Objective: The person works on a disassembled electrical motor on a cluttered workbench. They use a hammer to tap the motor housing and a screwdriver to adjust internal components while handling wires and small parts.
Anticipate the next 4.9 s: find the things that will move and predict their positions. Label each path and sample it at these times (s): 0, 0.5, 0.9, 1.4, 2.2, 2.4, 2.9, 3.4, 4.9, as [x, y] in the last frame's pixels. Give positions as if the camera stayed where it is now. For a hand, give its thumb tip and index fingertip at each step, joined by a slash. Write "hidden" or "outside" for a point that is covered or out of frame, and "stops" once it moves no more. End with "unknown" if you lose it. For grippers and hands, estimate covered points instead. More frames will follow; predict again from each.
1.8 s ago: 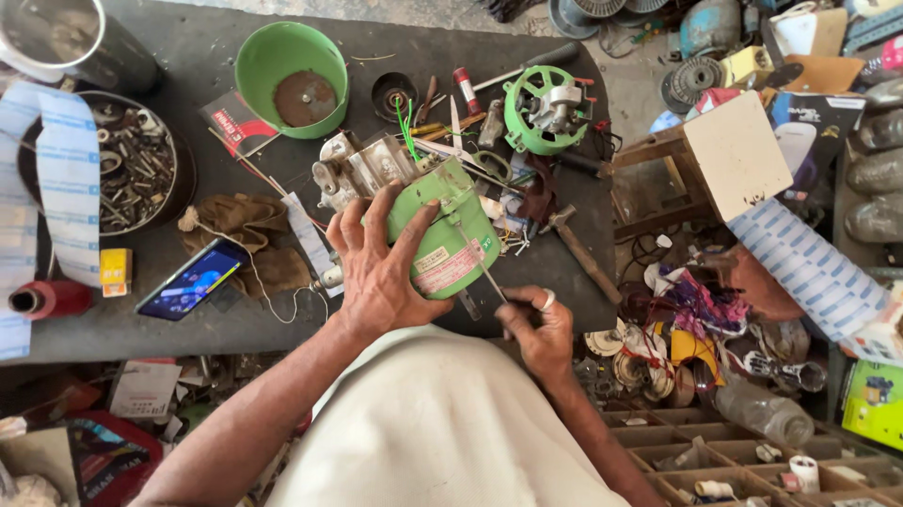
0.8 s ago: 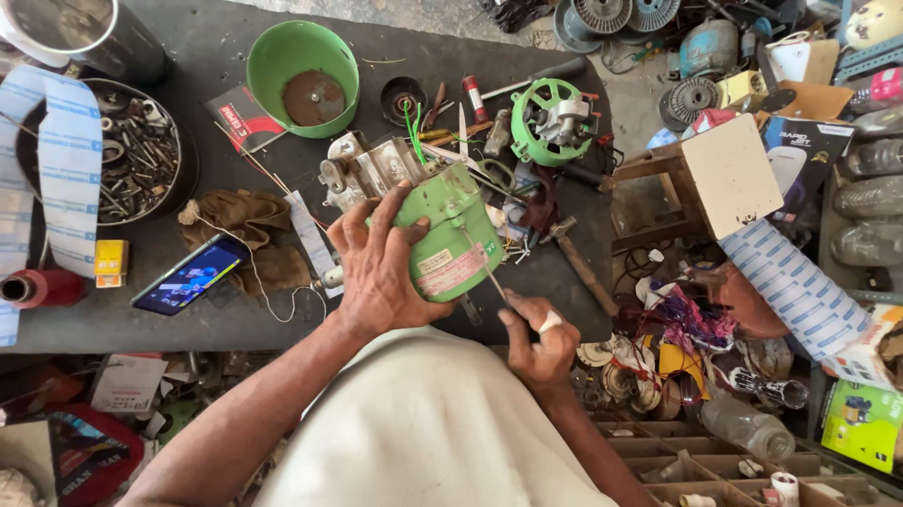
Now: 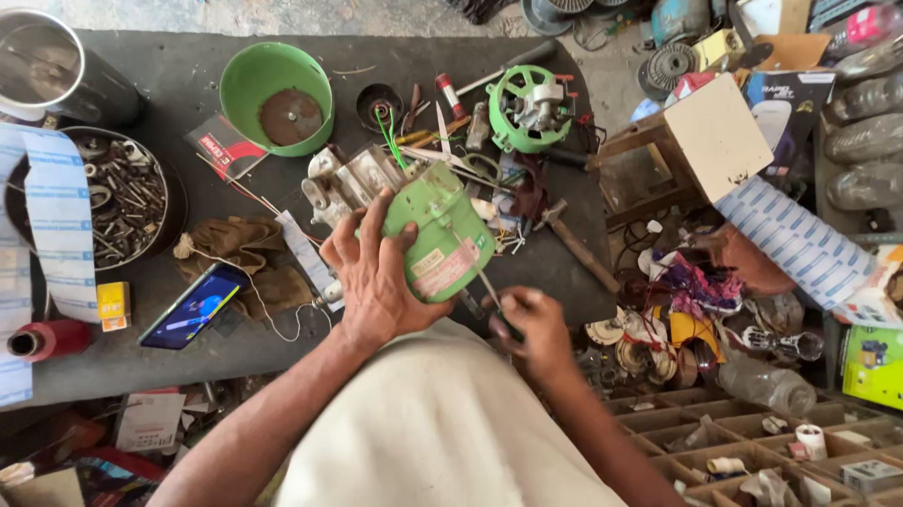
green electric motor with metal gearbox: [413, 225] [415, 233] [414, 227] [412, 221] [409, 237] [417, 243] [425, 217] [418, 177] [440, 220]
green-handled screwdriver: [494, 297] [489, 302] [490, 290] [490, 279] [531, 245] [502, 194] [483, 138] [475, 127] [545, 198]
left hand: [444, 291]/[407, 225] [443, 294]/[408, 226] [442, 290]/[405, 223] [438, 293]/[402, 224] [441, 305]/[374, 229] [465, 321]/[356, 255] [452, 290]/[371, 231] [456, 275]/[401, 173] [482, 275]/[472, 196]
right hand: [504, 299]/[500, 294] [500, 303]/[488, 303] [503, 294]/[497, 292] [495, 297]/[500, 280] [505, 271]/[504, 245] [495, 213]/[494, 189] [478, 168]/[461, 145] [474, 154]/[457, 140] [513, 213]/[501, 181]

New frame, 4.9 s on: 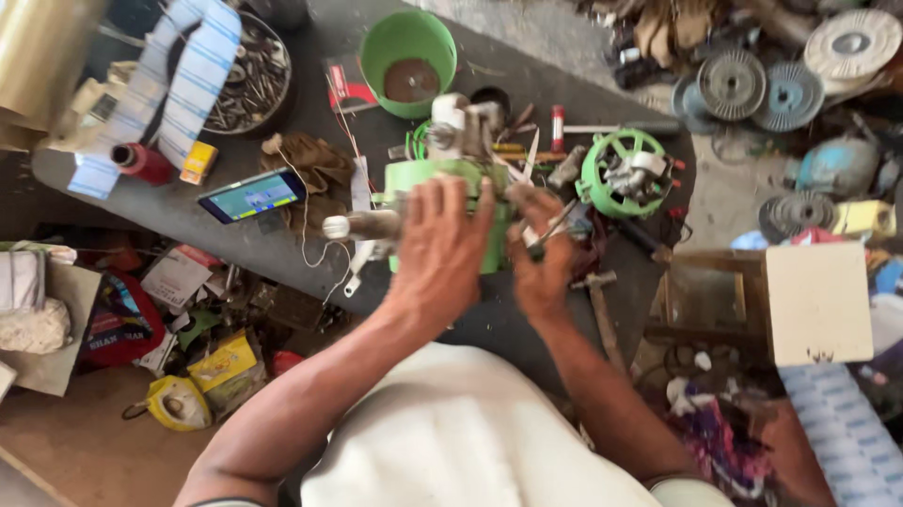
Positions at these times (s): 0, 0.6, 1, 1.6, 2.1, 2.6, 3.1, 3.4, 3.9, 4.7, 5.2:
green electric motor with metal gearbox: [444, 190] [466, 203] [484, 196] [489, 166] [489, 166] [489, 167] [492, 171] [497, 176] [494, 187] [488, 186] [484, 190]
green-handled screwdriver: [553, 225] [542, 189] [567, 188] [528, 255] [521, 246] [524, 239] [521, 265] [535, 249] [541, 257] [542, 247] [536, 251]
left hand: [455, 257]/[479, 179] [369, 202]/[368, 186] [477, 177]/[517, 148] [471, 142]/[518, 124] [470, 150]/[518, 126] [471, 149]/[516, 128] [471, 151]/[519, 130] [472, 152]/[521, 135] [467, 160]/[512, 147] [463, 166]/[509, 142] [462, 161]/[501, 139]
right hand: [516, 222]/[522, 191] [512, 202]/[542, 150] [533, 191]/[579, 145] [514, 275]/[539, 253] [506, 271]/[530, 248] [514, 269]/[533, 241] [525, 269]/[522, 264] [532, 274]/[535, 265] [544, 274]/[548, 255] [551, 274]/[549, 265] [545, 264]/[547, 257]

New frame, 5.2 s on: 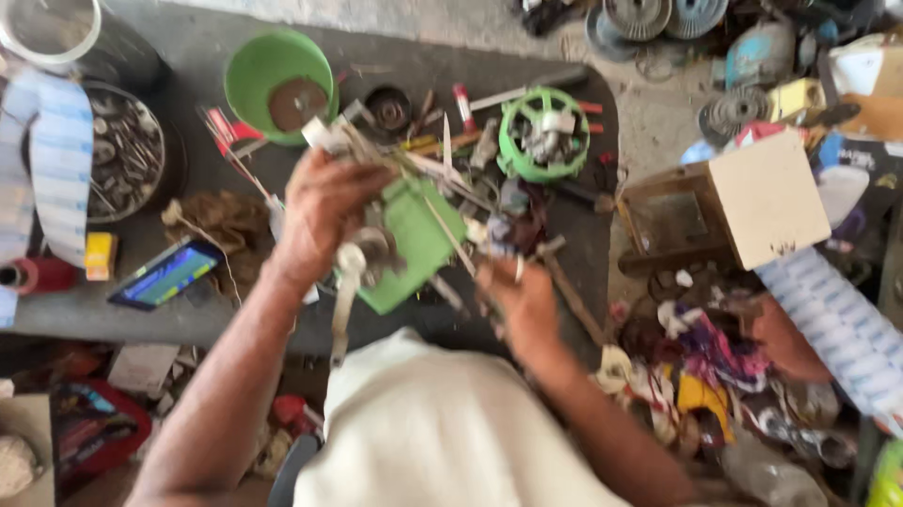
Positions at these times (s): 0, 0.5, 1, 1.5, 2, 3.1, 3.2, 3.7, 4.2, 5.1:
green electric motor with metal gearbox: [392, 225] [387, 233] [386, 221] [395, 206] [401, 200] [413, 209] [408, 206] [395, 203] [403, 206] [413, 222]
green-handled screwdriver: [468, 262] hidden hidden hidden hidden hidden hidden hidden [501, 190] [503, 189]
wooden-handled hammer: [570, 294] [580, 277] [591, 258] [468, 105] [259, 61] [265, 58] [251, 70] [493, 122] [539, 237] hidden
left hand: [360, 202]/[390, 170] [355, 246]/[363, 219] [416, 302]/[372, 225] [421, 283]/[361, 228] [425, 273]/[371, 228] [411, 263]/[385, 236] [420, 273]/[381, 236] [425, 285]/[354, 236] [423, 282]/[346, 233] [402, 175]/[414, 150]
right hand: [481, 272]/[481, 264] [531, 258]/[544, 225] [593, 261]/[593, 236] [534, 110]/[485, 82] [347, 49]/[282, 51] [361, 72]/[295, 67] [348, 83]/[279, 68] [541, 154]/[525, 126] [519, 216]/[528, 191] [435, 208]/[438, 175]

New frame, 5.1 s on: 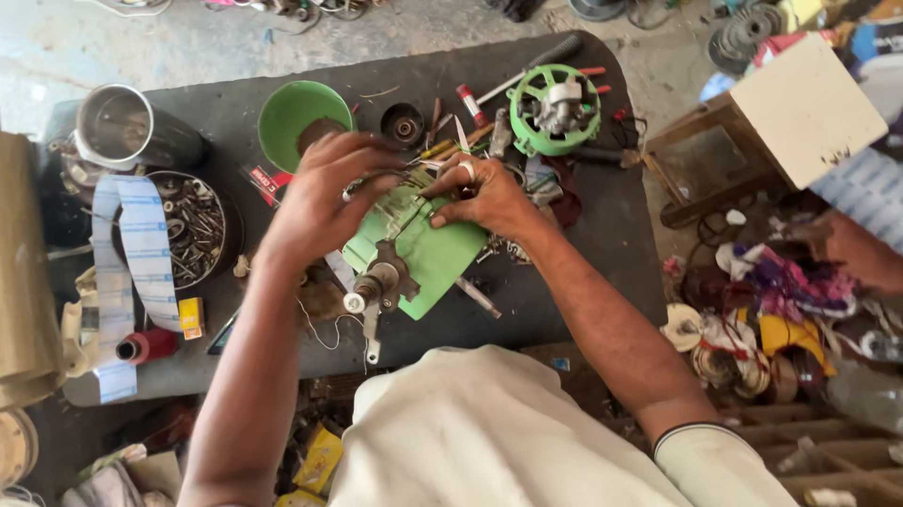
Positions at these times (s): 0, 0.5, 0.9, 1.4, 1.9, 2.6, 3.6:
green electric motor with metal gearbox: [412, 242] [397, 232] [396, 244] [398, 241] [402, 247] [395, 246] [391, 242]
green-handled screwdriver: [500, 191] [502, 190] [500, 208] [519, 191] [494, 269] [485, 267] [482, 264]
left hand: [390, 202]/[396, 177] [411, 188]/[406, 177] [403, 199]/[402, 185] [387, 192]/[390, 176] [400, 202]/[399, 187] [396, 202]/[396, 188] [391, 201]/[390, 182]
right hand: [432, 225]/[428, 193] [518, 226]/[522, 209] [510, 231]/[521, 202] [515, 211]/[521, 203] [503, 295]/[503, 266] [487, 287]/[488, 262] [491, 282]/[492, 267]

